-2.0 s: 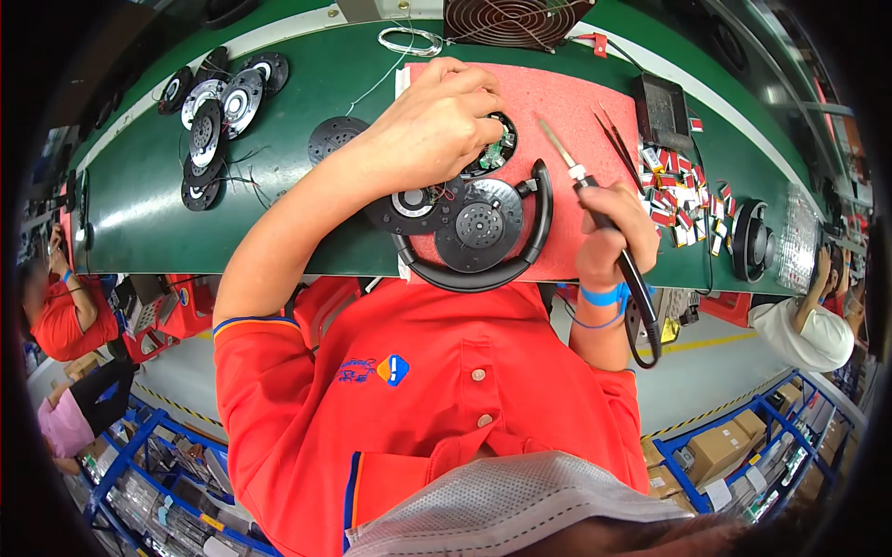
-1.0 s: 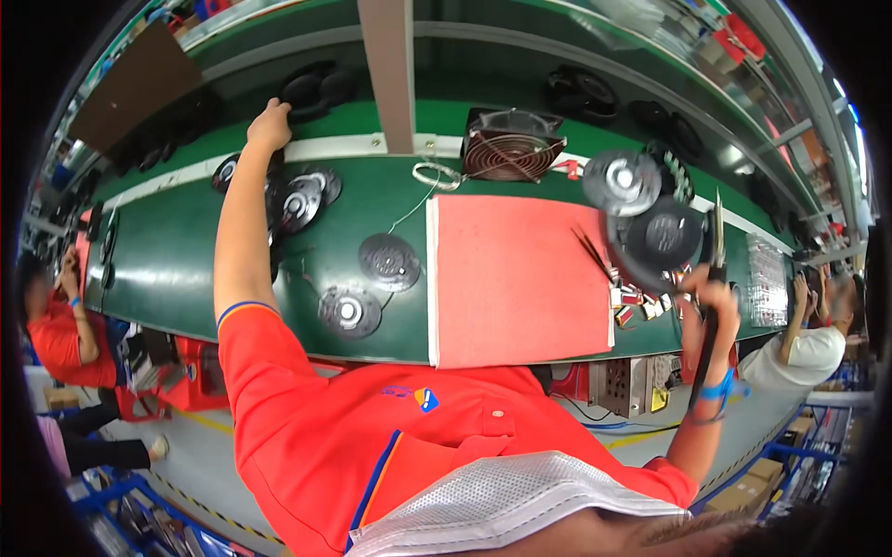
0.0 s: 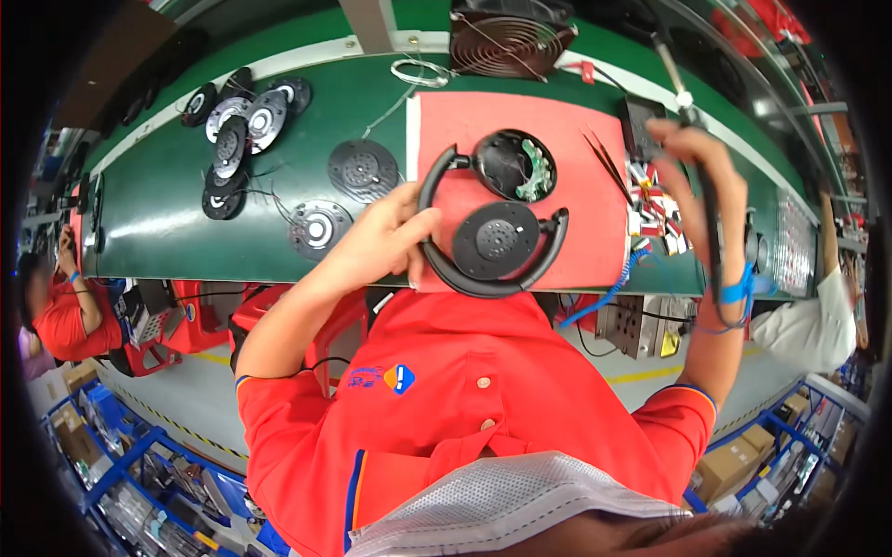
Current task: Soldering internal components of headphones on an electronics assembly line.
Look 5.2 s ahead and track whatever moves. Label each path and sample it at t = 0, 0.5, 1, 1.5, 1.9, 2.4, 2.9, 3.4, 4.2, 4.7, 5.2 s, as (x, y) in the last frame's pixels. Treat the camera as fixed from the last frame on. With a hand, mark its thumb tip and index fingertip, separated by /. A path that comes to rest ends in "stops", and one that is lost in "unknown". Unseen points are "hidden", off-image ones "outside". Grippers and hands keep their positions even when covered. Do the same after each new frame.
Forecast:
soldering iron: (700, 153) (615, 252) (648, 307) (573, 186) (520, 158) (600, 187) (524, 242) (550, 203) (562, 164) stops
black headphones: (495, 230) (502, 234) (489, 231) (495, 231) (474, 230) stops
round speaker plate with wires: (319, 228) (319, 228) (319, 228) (323, 232) (326, 234) (377, 183) (452, 244) (434, 250) (435, 230) stops
left hand: (431, 215)/(434, 203) (512, 185)/(513, 173) (508, 171)/(513, 159) (382, 200)/(383, 182) (346, 273)/(335, 221) (347, 191)/(364, 172) (407, 246)/(403, 209) (454, 218)/(477, 190) (498, 175)/(500, 171) (501, 171)/(503, 165) (499, 175)/(498, 172)
right hand: (663, 163)/(670, 142) (588, 264)/(592, 247) (622, 306)/(630, 295) (542, 207)/(549, 179) (498, 178)/(491, 156) (543, 219)/(570, 188) (501, 237)/(495, 221) (527, 213)/(515, 200) (513, 181)/(537, 155) stops

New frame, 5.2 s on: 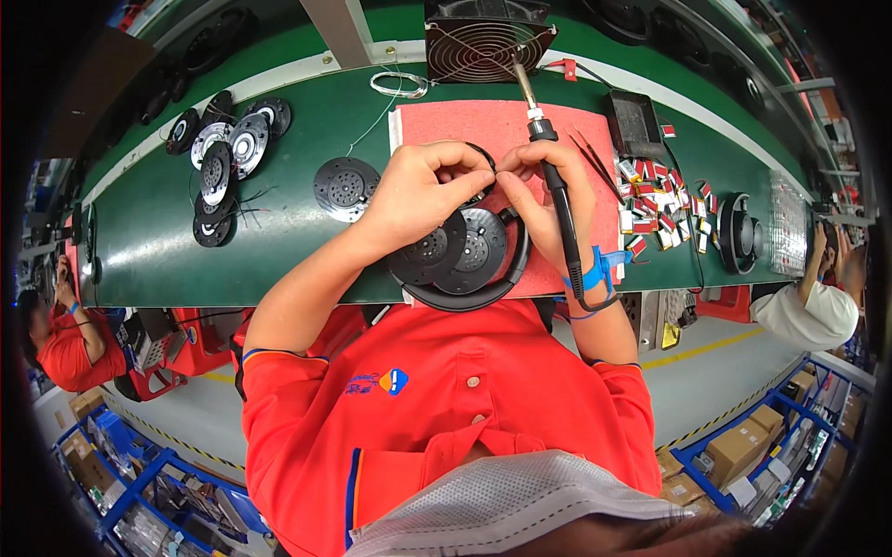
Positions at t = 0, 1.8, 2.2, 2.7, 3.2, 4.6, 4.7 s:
soldering iron: (549, 162) (569, 179) (569, 180) (573, 181) (546, 166) (517, 175) (525, 175)
round speaker plate with wires: (426, 245) hidden (421, 244) (421, 246) (431, 243) (401, 251) (401, 251)
tweezers: (598, 166) (527, 183) (527, 183) (529, 185) (570, 168) stops
right hand: (500, 180)/(520, 154) (538, 194)/(542, 176) (537, 194)/(542, 175) (545, 192)/(551, 176) (494, 184)/(512, 160) (492, 190)/(489, 167) (497, 188)/(496, 170)

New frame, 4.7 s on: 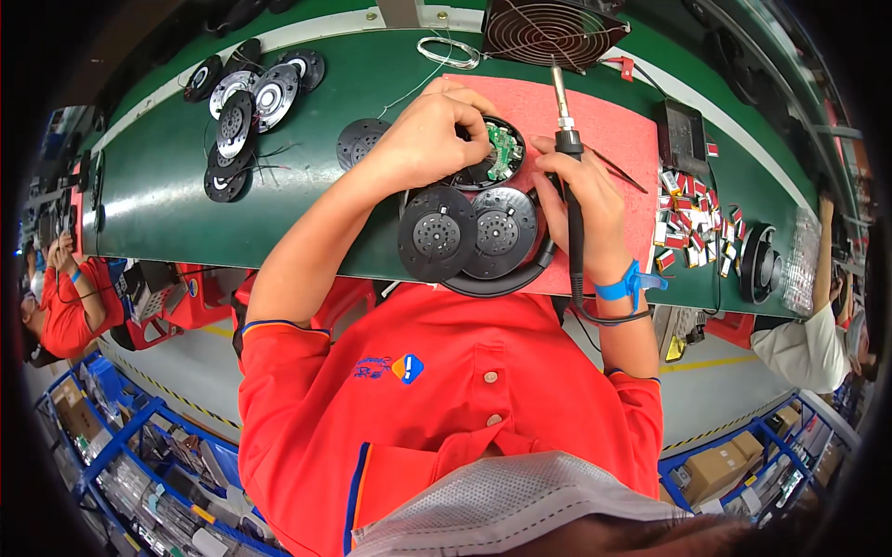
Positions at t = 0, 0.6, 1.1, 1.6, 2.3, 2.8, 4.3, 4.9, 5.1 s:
soldering iron: (571, 170) (551, 147) (573, 167) (591, 212) (587, 203) (565, 154) stops
left hand: (480, 148)/(481, 146) (496, 156)/(495, 151) (485, 148)/(483, 145) (485, 152)/(481, 148) (487, 148)/(481, 144) (501, 162)/(501, 155) stops
right hand: (539, 178)/(543, 159) (515, 160)/(520, 141) (542, 169)/(543, 156) (580, 206)/(567, 198) (569, 196)/(560, 183) (521, 165)/(532, 143) stops

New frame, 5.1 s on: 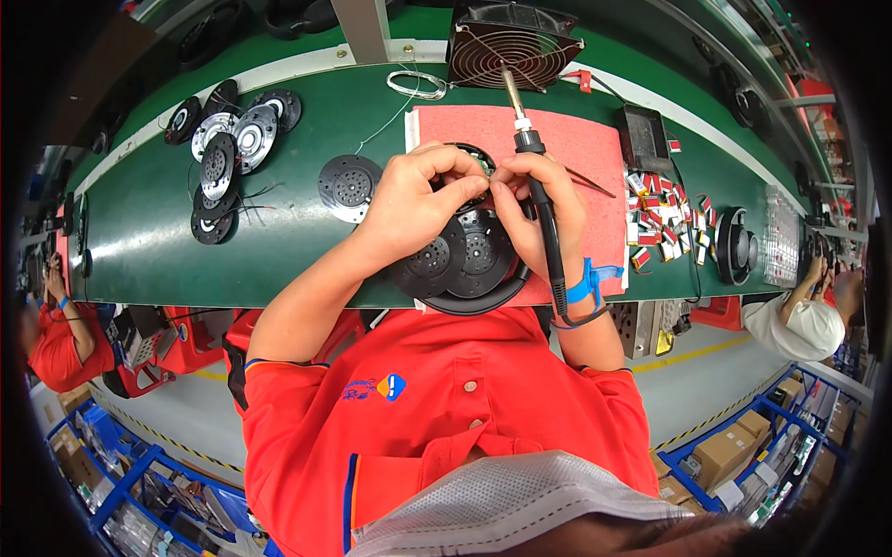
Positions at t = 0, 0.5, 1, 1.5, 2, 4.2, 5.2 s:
soldering iron: (535, 171) (532, 176) (568, 208) (559, 232) (552, 232) (547, 235) (548, 238)
left hand: (480, 186)/(477, 181) (466, 172)/(462, 168) (456, 174)/(453, 172) stops
right hand: (497, 187)/(506, 163) (501, 184)/(506, 168) (558, 222)/(547, 188) (551, 218)/(539, 221) (536, 215)/(529, 219) stops

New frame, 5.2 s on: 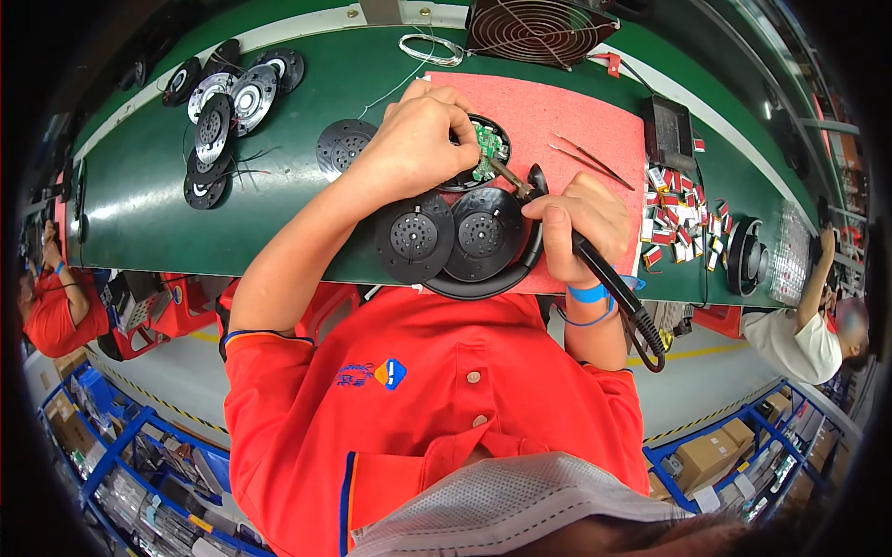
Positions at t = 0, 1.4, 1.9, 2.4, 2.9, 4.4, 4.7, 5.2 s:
soldering iron: (560, 227) (563, 227) (561, 227) (559, 228) (569, 228) (564, 219) (579, 242) (609, 291)
black headphones: (479, 221) (479, 221) (479, 221) (479, 221) (479, 221) (479, 221) (479, 221) (553, 217)
round speaker plate with wires: (414, 237) (414, 237) (414, 237) (414, 237) (414, 237) (414, 237) (414, 237) (489, 219)
left hand: (468, 150)/(464, 145) (467, 151)/(463, 147) (465, 154)/(464, 147) (463, 153)/(462, 148) (466, 152)/(463, 148) (461, 148)/(458, 145) (458, 152)/(456, 147) outside
right hand: (549, 201)/(538, 208) (551, 201)/(538, 206) (549, 202)/(538, 207) (545, 203)/(535, 208) (559, 206)/(546, 209) (549, 194)/(539, 198) (532, 295)/(541, 244) (580, 297)/(597, 299)

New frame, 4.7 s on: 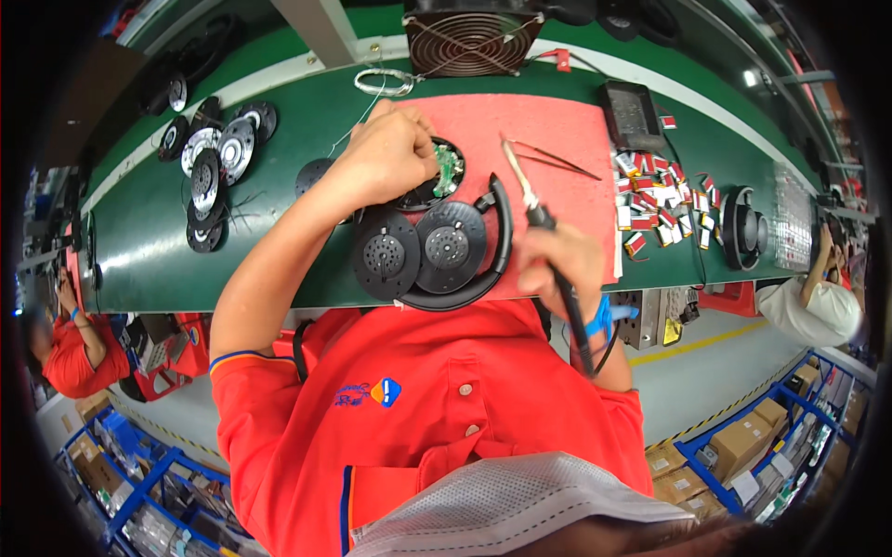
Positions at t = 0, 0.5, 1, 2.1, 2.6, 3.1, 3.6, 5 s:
soldering iron: (546, 237) (592, 283) (751, 108) (584, 186) (542, 183) (508, 169) (510, 165) (532, 178)
black headphones: (446, 231) (520, 215) (735, 82) hidden hidden hidden hidden hidden
black headphones: hidden hidden outside (467, 232) (464, 242) (446, 235) (447, 231) (436, 227)
round speaker plate with wires: (385, 255) (460, 231) hidden hidden hidden hidden hidden hidden
round speaker plate with wires: (319, 182) (319, 182) (319, 182) (319, 182) (319, 182) (327, 201) (313, 212) (420, 244)
left hand: (426, 169)/(425, 164) outside (499, 4)/outside (437, 172)/(428, 140) (367, 190)/(360, 158) (315, 235)/(347, 193) (343, 228)/(341, 224) (356, 94)/(366, 73)
right hand: (504, 295)/(510, 244) (565, 293)/(577, 291) (737, 102)/(748, 94) (550, 203)/(554, 176) (516, 205)/(512, 177) (493, 179)/(477, 166) (492, 183)/(481, 165) (498, 183)/(499, 172)

